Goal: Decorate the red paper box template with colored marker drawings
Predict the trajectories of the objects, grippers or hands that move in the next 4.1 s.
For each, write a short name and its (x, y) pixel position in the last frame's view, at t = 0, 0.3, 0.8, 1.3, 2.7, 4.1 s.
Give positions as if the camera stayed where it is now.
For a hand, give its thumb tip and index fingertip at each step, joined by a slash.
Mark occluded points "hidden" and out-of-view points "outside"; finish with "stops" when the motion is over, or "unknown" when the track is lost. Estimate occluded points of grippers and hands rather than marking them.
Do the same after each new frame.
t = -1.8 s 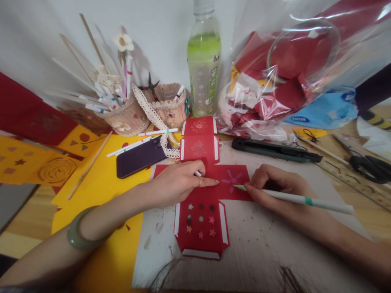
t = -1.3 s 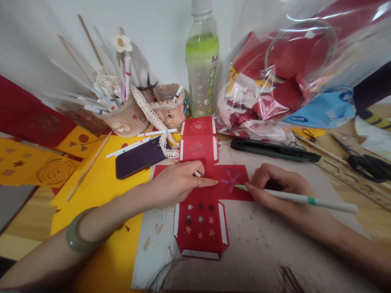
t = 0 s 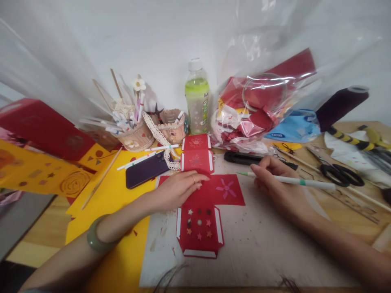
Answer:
white marker with green tip and band: (287, 180) (282, 180) (284, 181) (281, 183) (253, 219) (251, 222)
left hand: (200, 184)/(209, 181) (185, 171)/(195, 169) (158, 210)/(171, 213) (147, 232)/(162, 225) (173, 206)/(191, 210) (196, 224)/(205, 216)
right hand: (249, 164)/(262, 176) (250, 169)/(259, 176) (254, 166)/(261, 178) (246, 167)/(256, 181) (218, 208)/(232, 217) (218, 208)/(230, 219)

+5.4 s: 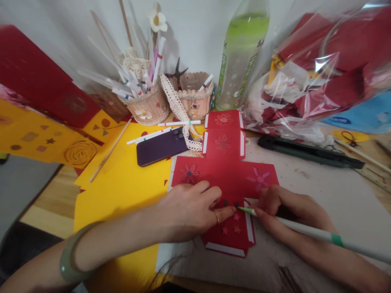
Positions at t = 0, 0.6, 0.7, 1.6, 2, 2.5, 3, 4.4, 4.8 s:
white marker with green tip and band: (315, 233) (311, 231) (311, 230) (297, 228) (297, 228) (292, 227) (294, 230) (340, 213) (334, 236)
left hand: (221, 216)/(229, 209) (222, 217)/(226, 210) (221, 217)/(226, 210) (215, 213)/(216, 208) (215, 213)/(217, 207) (215, 212)/(216, 208) (213, 213)/(215, 209) (203, 229)/(214, 224) (225, 256)/(233, 230)
right hand: (254, 206)/(275, 224) (252, 206)/(270, 223) (252, 205)/(270, 219) (241, 204)/(258, 217) (242, 203)/(257, 215) (238, 206)/(254, 218) (240, 210)/(255, 222) (323, 184)/(297, 203) (256, 210)/(273, 221)

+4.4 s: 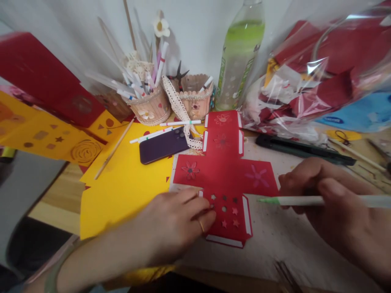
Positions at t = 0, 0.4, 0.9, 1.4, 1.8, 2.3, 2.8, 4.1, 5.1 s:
white marker with green tip and band: (327, 201) (323, 224) (311, 237) (309, 235) (304, 237) (304, 239) (307, 240) (332, 207) (317, 250)
left hand: (204, 220)/(214, 217) (224, 244)/(232, 222) (230, 229)/(237, 212) (227, 227)/(236, 212) (228, 228)/(235, 213) (226, 228)/(233, 217) (225, 228)/(233, 216) (182, 228)/(197, 214) (228, 244)/(234, 227)
right hand: (311, 175)/(290, 195) (253, 203)/(269, 212) (248, 210)/(265, 223) (247, 212)/(264, 225) (244, 214)/(261, 227) (244, 213)/(264, 229) (246, 216)/(267, 232) (286, 186)/(302, 202) (254, 222)/(278, 240)

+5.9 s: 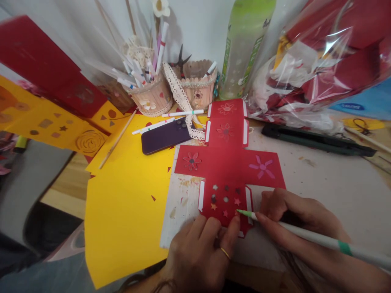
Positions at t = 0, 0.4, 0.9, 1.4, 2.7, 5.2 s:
white marker with green tip and band: (318, 238) (314, 240) (313, 241) (315, 237) (324, 224) (287, 234)
left hand: (227, 230)/(239, 216) (227, 226)/(236, 217) (227, 227)/(235, 220) (226, 227)/(236, 218) (224, 230)/(223, 233) (208, 228)/(216, 216)
right hand: (258, 213)/(278, 231) (252, 212)/(272, 229) (251, 215)/(276, 234) (255, 213)/(280, 232) (274, 199)/(299, 219) (239, 211)/(259, 229)

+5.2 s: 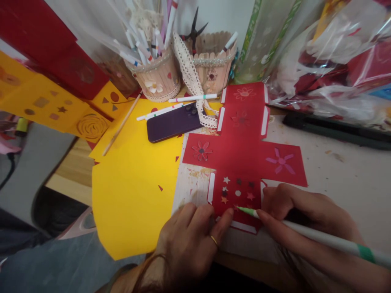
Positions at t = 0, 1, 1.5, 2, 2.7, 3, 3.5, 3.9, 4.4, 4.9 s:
white marker with green tip and band: (321, 238) (327, 241) (324, 238) (333, 216) (295, 232) (296, 234) (293, 235) (290, 231) (291, 232) (297, 228)
right hand: (258, 207)/(283, 228) (257, 207)/(284, 227) (258, 208)/(284, 228) (282, 191)/(305, 207) (243, 205)/(261, 222) (245, 209)/(268, 226) (243, 211)/(262, 227) (237, 208)/(257, 221) (239, 207)/(258, 223) (243, 200)/(260, 215)

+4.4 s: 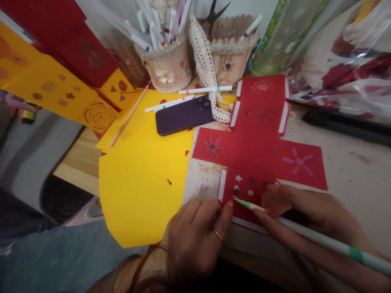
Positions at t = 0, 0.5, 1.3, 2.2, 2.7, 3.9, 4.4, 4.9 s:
white marker with green tip and band: (318, 237) (327, 233) (323, 231) (318, 230) (318, 231) (320, 230) (380, 188) (382, 221)
left hand: (226, 206)/(226, 215) (223, 208)/(235, 200) (224, 210)/(236, 200) (224, 210)/(234, 197) (223, 209)/(231, 198) (225, 205)/(230, 202) (218, 203)/(227, 200) (213, 197)/(216, 205)
right hand: (255, 207)/(277, 225) (261, 200)/(280, 216) (258, 200)/(276, 215) (257, 201)/(274, 217) (257, 206)/(274, 218) (256, 205)/(277, 219) (316, 166)/(346, 176) (287, 183)/(313, 202)

